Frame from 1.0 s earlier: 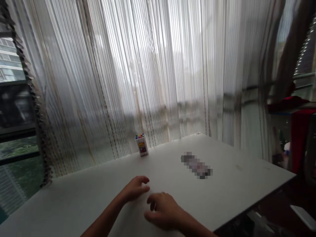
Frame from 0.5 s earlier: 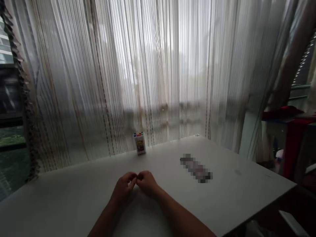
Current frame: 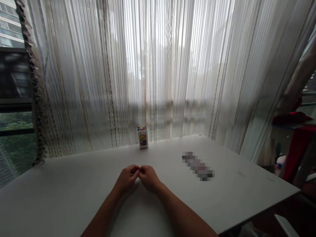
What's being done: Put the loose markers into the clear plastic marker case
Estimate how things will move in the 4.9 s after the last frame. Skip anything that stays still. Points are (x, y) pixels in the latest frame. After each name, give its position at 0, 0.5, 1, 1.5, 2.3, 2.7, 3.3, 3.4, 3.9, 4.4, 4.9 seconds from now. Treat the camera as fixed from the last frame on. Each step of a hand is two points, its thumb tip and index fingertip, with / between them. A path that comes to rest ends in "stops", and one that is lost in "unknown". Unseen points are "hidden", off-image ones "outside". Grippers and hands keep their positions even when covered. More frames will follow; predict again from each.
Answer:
left hand: (140, 170)/(142, 171) (139, 171)/(142, 170) (136, 162)/(139, 162) (137, 169)/(140, 168) (137, 168)/(141, 167) (138, 168)/(140, 167) (137, 166)/(137, 164) (137, 167)/(137, 164) (136, 165)/(136, 166) (137, 164)/(135, 168) (137, 164)/(135, 168)
right hand: (140, 173)/(137, 174) (139, 173)/(136, 175) (138, 164)/(134, 165) (137, 170)/(135, 173) (136, 170)/(135, 174) (137, 170)/(135, 174) (134, 169)/(132, 174) (134, 169)/(132, 175) (135, 166)/(134, 175) stops

